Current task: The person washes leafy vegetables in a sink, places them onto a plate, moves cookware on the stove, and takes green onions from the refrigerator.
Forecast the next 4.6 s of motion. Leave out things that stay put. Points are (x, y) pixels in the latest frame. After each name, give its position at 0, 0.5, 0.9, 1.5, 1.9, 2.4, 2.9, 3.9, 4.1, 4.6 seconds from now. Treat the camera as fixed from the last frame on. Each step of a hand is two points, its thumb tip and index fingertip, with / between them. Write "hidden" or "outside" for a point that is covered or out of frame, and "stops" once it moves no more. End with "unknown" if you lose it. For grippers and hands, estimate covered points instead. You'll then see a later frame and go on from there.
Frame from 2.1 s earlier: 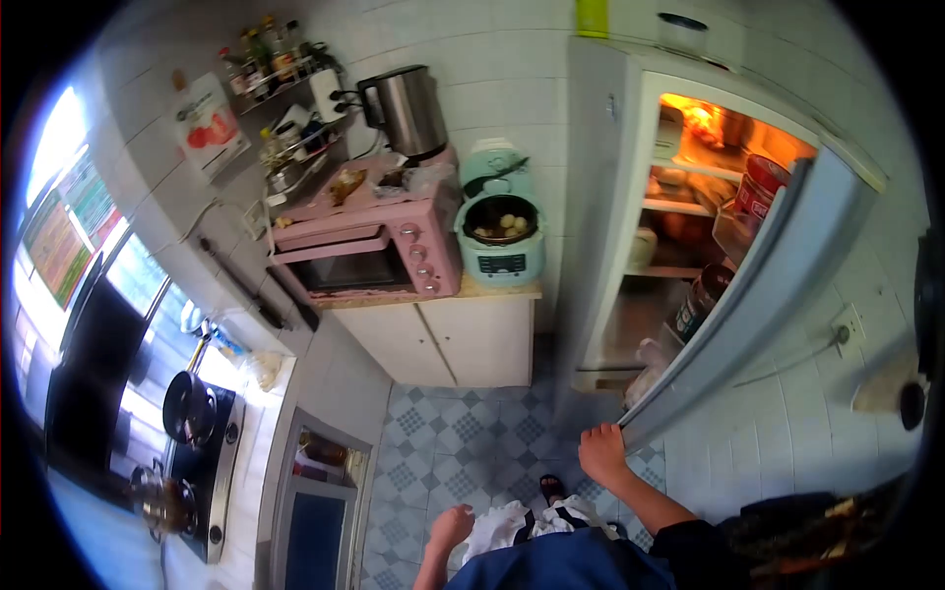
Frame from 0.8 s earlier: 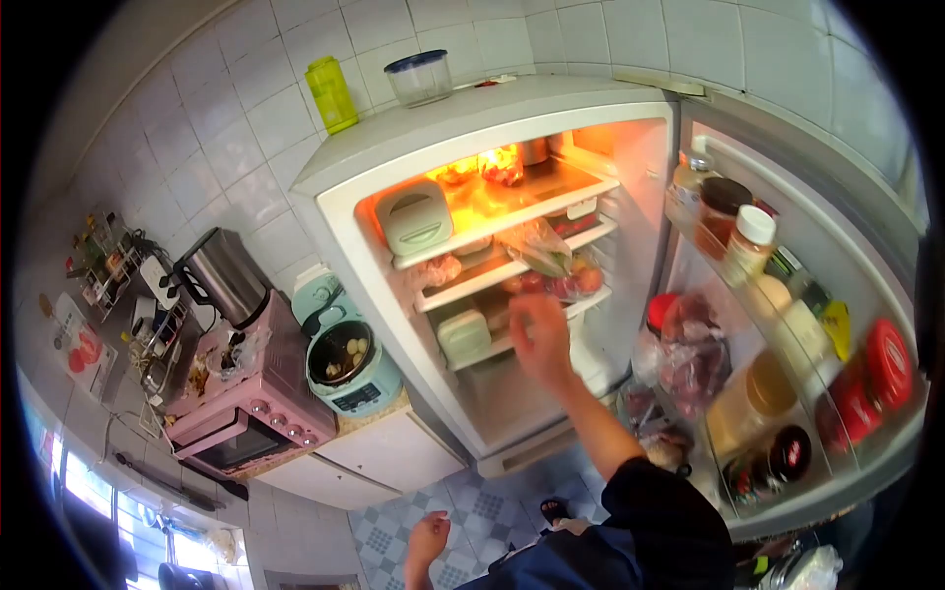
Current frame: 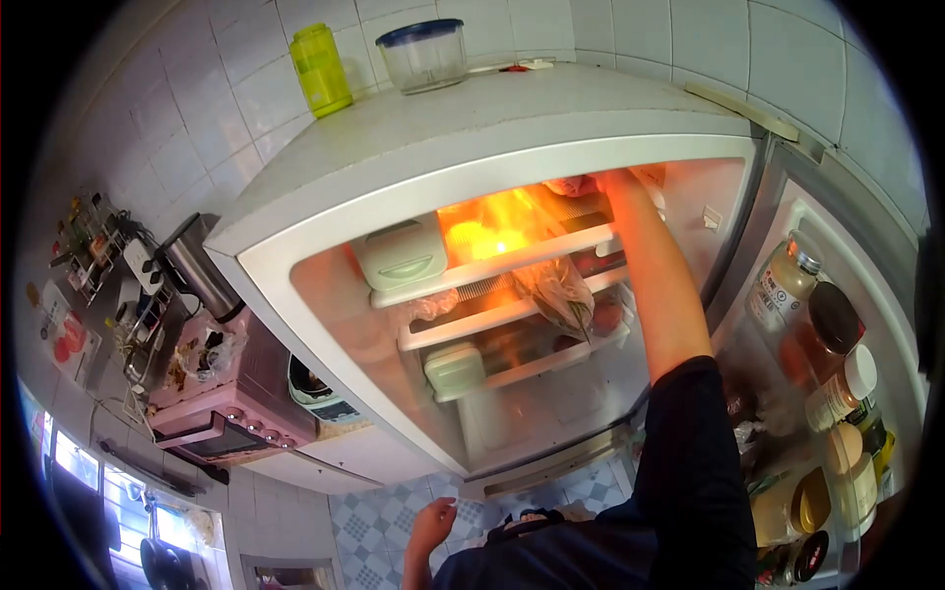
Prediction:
clear plastic bag of green onions: (558, 294) (558, 294) (558, 294) (558, 294) (558, 294) (558, 294) (558, 294) (545, 283) (537, 304) (547, 336)
plastic bag of red food: (573, 186) (574, 185) (569, 186) (537, 189) hidden hidden hidden (478, 170) stops
left hand: (455, 509)/(453, 502) (469, 507)/(467, 498) (468, 512)/(465, 505) (480, 505)/(477, 497) (478, 504)/(474, 496) (478, 503)/(475, 497) (476, 505)/(472, 497) (495, 502)/(494, 492) (498, 482)/(501, 472) (532, 361)/(492, 319)
right hand: (550, 154)/(553, 144) (565, 162)/(566, 160) (562, 159)/(556, 156) (533, 170)/(526, 165) (511, 172)/(510, 168) (510, 176)/(510, 171) (512, 180)/(513, 176) (549, 296)/(564, 267) (556, 291)/(564, 298) (592, 334)/(575, 338)

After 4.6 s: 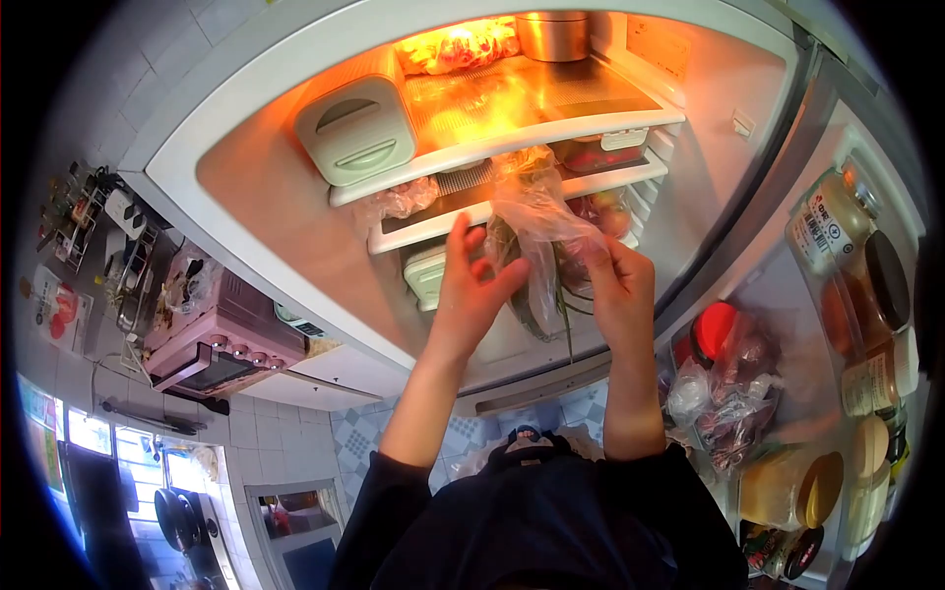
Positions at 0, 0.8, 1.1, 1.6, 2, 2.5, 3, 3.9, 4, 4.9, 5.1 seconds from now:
clear plastic bag of green onions: (534, 236) (536, 268) (520, 255) (510, 316) (531, 436) (512, 457) (505, 454) (529, 439) (523, 431) (558, 360) (564, 311)
single green onion: hidden hidden hidden hidden hidden hidden hidden (571, 464) (569, 471) (614, 510) (618, 462)
left hand: (517, 266)/(471, 215) (512, 320)/(501, 272) (533, 300)/(528, 261) (506, 393)/(511, 354) (446, 384)/(500, 369) (436, 418)/(476, 404) (442, 424)/(468, 415) (494, 418)/(512, 406) (497, 418)/(507, 399) (521, 304)/(530, 300) (528, 196)/(543, 199)
right hand: (590, 237)/(570, 240) (578, 309)/(580, 220) (500, 337)/(522, 245) (497, 371)/(499, 356) (562, 455)/(566, 443) (499, 469)/(491, 459) (478, 454)/(479, 437) (515, 395)/(517, 400) (515, 393)/(518, 402) (622, 470)/(614, 478) (627, 443)/(616, 452)

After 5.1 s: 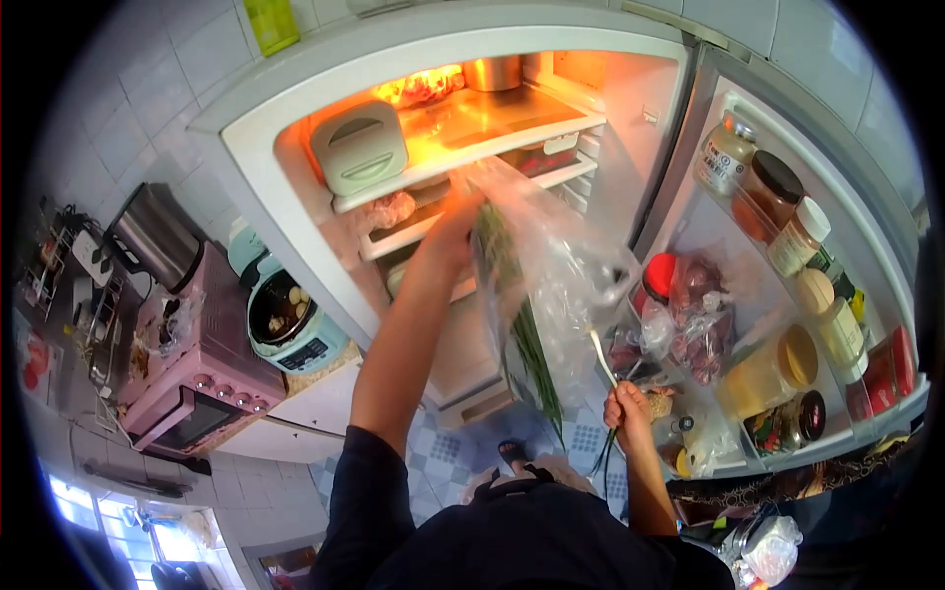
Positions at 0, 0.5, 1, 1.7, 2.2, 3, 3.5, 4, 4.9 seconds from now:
refrigerator door: (760, 288) (760, 288) (760, 288) (760, 288) (760, 288) (751, 298) (775, 339) (706, 418) (439, 403)
clear plastic bag of green onions: (539, 280) (540, 210) (543, 181) (505, 186) (505, 186) (505, 186) (505, 186) (505, 186) hidden
single green onion: (614, 406) (556, 273) (531, 204) (547, 274) (525, 412) (437, 544) (446, 556) (410, 572) (334, 589)
left hand: (498, 191)/(510, 191) (483, 145)/(481, 143) (499, 184)/(500, 176) (488, 185)/(483, 168) (522, 411)/(526, 400) (399, 535)/(404, 517) (408, 548)/(416, 531) (365, 566)/(367, 551) (305, 585)/(302, 569)
right hand: (617, 387)/(610, 398) (538, 285)/(560, 242) (527, 200)/(536, 186) (537, 277)/(549, 256) (502, 440)/(488, 410) (803, 460)/(806, 446) (790, 500)/(779, 492) (589, 563)/(672, 558) (364, 501)/(356, 483)

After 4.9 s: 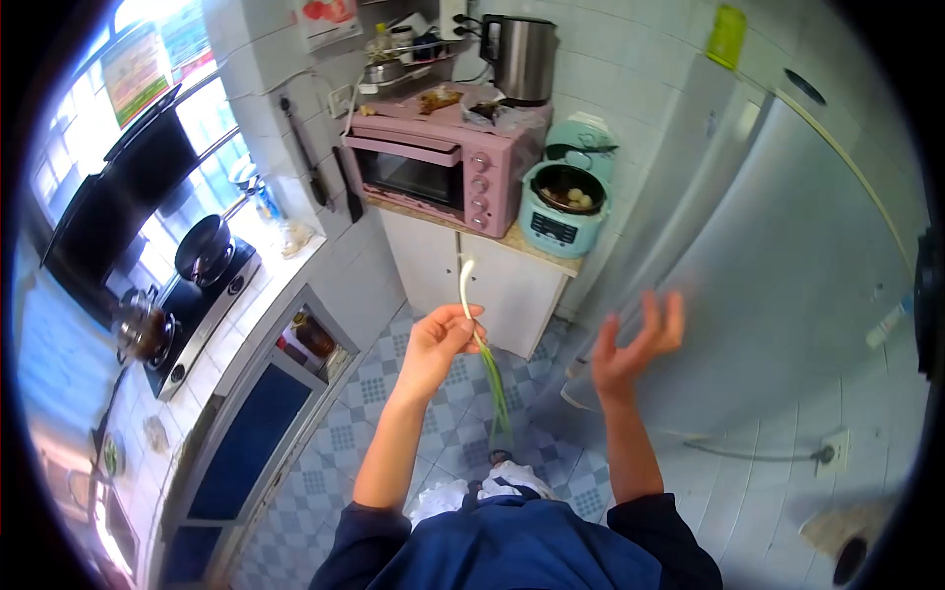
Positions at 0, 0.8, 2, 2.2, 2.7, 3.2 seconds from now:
single green onion: (483, 348) (321, 441) (149, 569) (126, 558) hidden hidden
left hand: (469, 320)/(479, 310) (310, 418)/(322, 407) (142, 557)/(147, 554) (116, 557)/(116, 551) unknown
right hand: (613, 313)/(645, 292) (314, 367)/(312, 359) (113, 504)/(112, 504) (95, 491)/(98, 497) (112, 557)/(121, 569) unknown

